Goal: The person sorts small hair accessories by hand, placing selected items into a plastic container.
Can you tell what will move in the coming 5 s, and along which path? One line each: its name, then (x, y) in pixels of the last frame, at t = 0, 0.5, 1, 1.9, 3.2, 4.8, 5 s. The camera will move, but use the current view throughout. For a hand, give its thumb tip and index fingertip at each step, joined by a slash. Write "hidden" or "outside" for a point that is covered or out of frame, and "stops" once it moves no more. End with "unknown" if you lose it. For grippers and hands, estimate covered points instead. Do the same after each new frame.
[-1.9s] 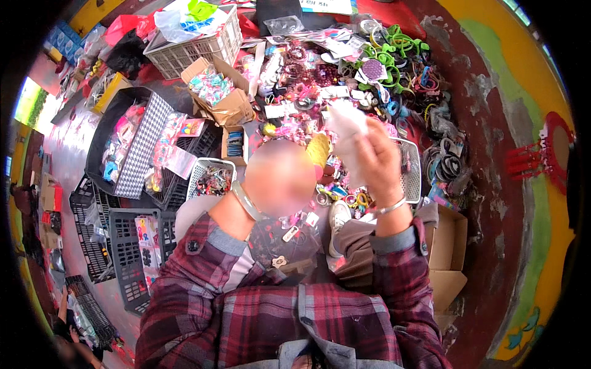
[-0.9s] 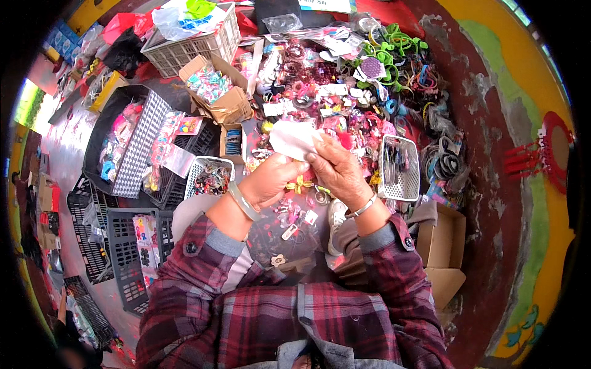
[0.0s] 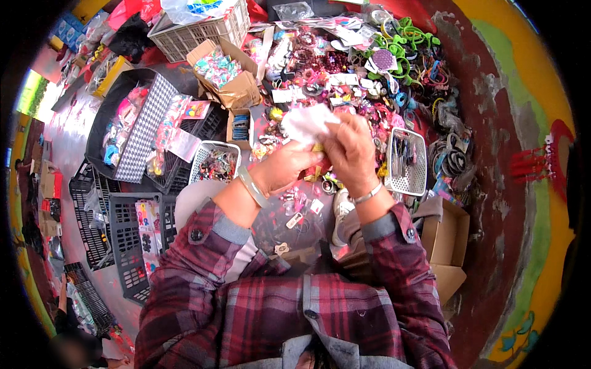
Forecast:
yellow hair clip with pink decoration: (317, 155) (310, 119) (314, 121) (306, 147) (301, 128) (334, 139) (326, 128)
white wiping tissue: (308, 124) (300, 134) (299, 146) (312, 122) (310, 115) (361, 102) (375, 112)
left hand: (322, 154)/(335, 142) (301, 121)/(320, 121) (307, 125)/(320, 127) (305, 124)/(322, 126) (298, 119)/(313, 110) (340, 148)/(351, 129) (327, 137)/(338, 119)
right hand: (330, 131)/(333, 121) (321, 149)/(311, 144) (321, 156)/(312, 153) (335, 140)/(327, 132) (338, 132)/(333, 120) (369, 110)/(372, 107) (384, 109)/(384, 101)

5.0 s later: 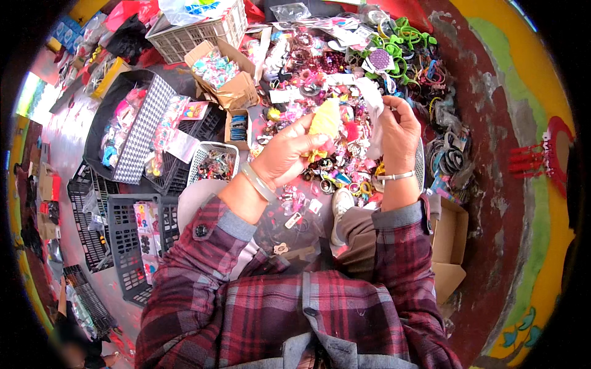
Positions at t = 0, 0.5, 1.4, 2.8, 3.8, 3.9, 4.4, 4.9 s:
yellow hair clip with pink decoration: (324, 126) (310, 136) (296, 129) (329, 115) (321, 128) (323, 116) (317, 125) (308, 120)
white wiping tissue: (372, 111) (310, 107) (368, 109) (309, 129) (359, 123) (308, 123) (367, 119) (311, 153)
left hand: (325, 135)/(336, 117) (305, 117)/(314, 115) (298, 115)/(304, 131) (318, 146)/(329, 118) (317, 141)/(331, 119) (314, 140)/(326, 119) (309, 130)/(326, 111) (300, 120)/(315, 110)
right hand: (381, 107)/(381, 99) (331, 122)/(323, 113) (379, 104)/(378, 90) (323, 135)/(319, 129) (364, 115)/(363, 108) (334, 132)/(331, 125) (376, 108)/(375, 98) (314, 149)/(308, 145)

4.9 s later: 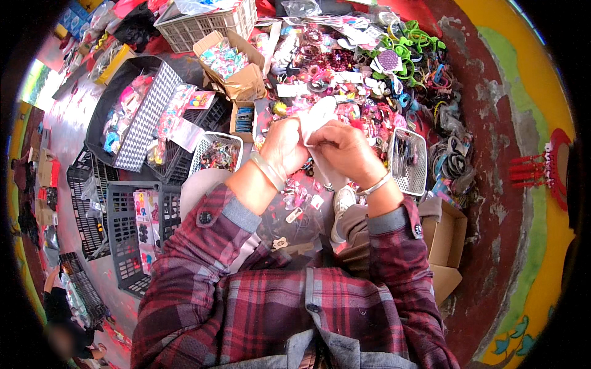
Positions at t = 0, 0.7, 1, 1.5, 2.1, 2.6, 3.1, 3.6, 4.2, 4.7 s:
yellow hair clip with pink decoration: (319, 114) (324, 112) (323, 102) (319, 112) (334, 128) (341, 127) (339, 132) (337, 136) (339, 143) (311, 134)
white wiping tissue: (319, 148) (359, 119) (350, 147) (334, 123) (351, 109) (466, 248) (463, 261) (431, 276) (431, 276) hidden
left hand: (312, 114)/(327, 105) (313, 111)/(330, 98) (310, 108)/(327, 99) (323, 122)/(334, 102) (331, 133)/(346, 114) (329, 139)/(343, 121) (329, 143)/(341, 125) (327, 149)/(341, 129) (333, 163)/(326, 117) (289, 158)/(296, 135)
right hand: (324, 143)/(319, 139) (356, 112)/(355, 106) (352, 134)/(348, 130) (350, 123)/(350, 107) (371, 119)/(369, 111) (475, 245)/(475, 244) (475, 261)/(472, 259) (420, 288)/(418, 288) (354, 162)/(336, 150) (330, 143)/(319, 140)

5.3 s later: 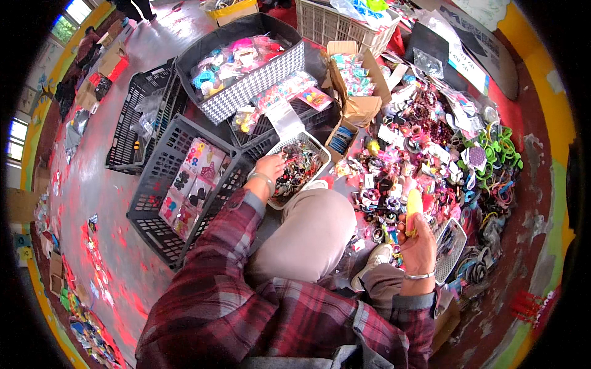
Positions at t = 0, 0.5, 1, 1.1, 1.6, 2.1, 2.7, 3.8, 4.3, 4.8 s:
yellow hair clip with pink decoration: (413, 210) (401, 208) (398, 209) (397, 209) (396, 211) (355, 176) (293, 149) (315, 167) (389, 210) (417, 231)
small clear plastic bag: hidden hidden hidden hidden hidden (292, 129) (291, 130) (306, 142) (379, 180) (408, 200)
left hand: (280, 154)/(282, 155) (282, 133)/(282, 139) (278, 141)/(281, 141) (278, 143)/(281, 142) (280, 138)/(281, 139) (284, 140)/(283, 135) (284, 142)/(286, 139) (282, 133)/(285, 134) (287, 143)/(288, 146) (415, 166)/(413, 165)
right hand: (421, 216)/(414, 216) (408, 213)/(401, 212) (405, 214)/(398, 212) (405, 214)/(398, 213) (402, 218)/(396, 216) (366, 171)/(354, 170) (295, 134)/(292, 143) (314, 155)/(311, 158) (389, 185)/(386, 186) (406, 234)/(411, 228)

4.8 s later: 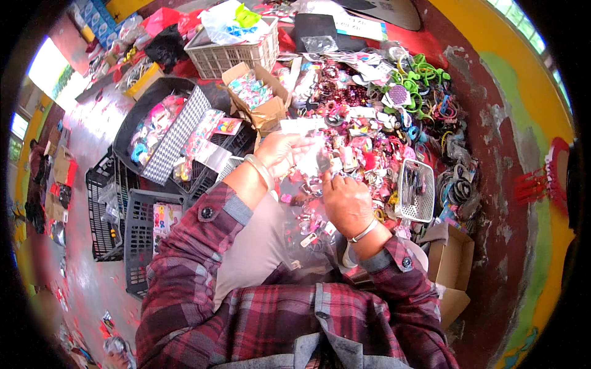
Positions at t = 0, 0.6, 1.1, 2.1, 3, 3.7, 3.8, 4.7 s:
yellow hair clip with pink decoration: (350, 184) (396, 187) (364, 184) (371, 172) (370, 198) (371, 189) stops
small clear plastic bag: (316, 161) (361, 165) (335, 142) (354, 152) (352, 169) (350, 161) (349, 163) (350, 158)
left hand: (305, 132)/(311, 133) (342, 131)/(350, 130) (312, 99)/(318, 94) (344, 144)/(351, 139) (352, 162)/(350, 163) (343, 157)/(349, 157) (345, 157)/(350, 157) (343, 156)/(339, 152)
right hand: (330, 189)/(332, 182) (397, 153)/(392, 150) (359, 151)/(350, 143) (375, 145)/(368, 145) (357, 166)/(353, 166) (362, 158)/(358, 160) stops

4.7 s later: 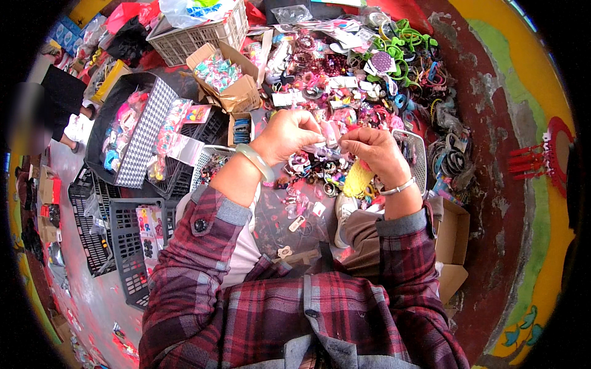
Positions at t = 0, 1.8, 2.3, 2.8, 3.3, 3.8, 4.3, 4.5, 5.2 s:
yellow hair clip with pink decoration: (358, 178) (352, 182) (348, 182) (353, 175) (346, 151) (341, 141) (337, 154) (335, 156) (341, 142)
small clear plastic bag: (331, 140) (330, 145) (332, 134) (332, 138) (340, 146) (338, 142) (335, 151) (334, 152) (339, 140)
left hand: (322, 139)/(317, 135) (329, 146)/(329, 139) (322, 139)/(322, 140) (322, 138)/(317, 142) (333, 144)/(331, 151) (327, 131)/(337, 137) (332, 136)/(341, 141) (331, 133)/(340, 139) (330, 113)/(340, 117)
right hand: (347, 140)/(344, 140) (342, 151)/(345, 151) (341, 151)/(343, 152) (351, 133)/(350, 131) (350, 122)/(359, 106) (376, 110)/(367, 100) (347, 137)/(343, 130) (343, 143)/(342, 132) (361, 123)/(353, 118)

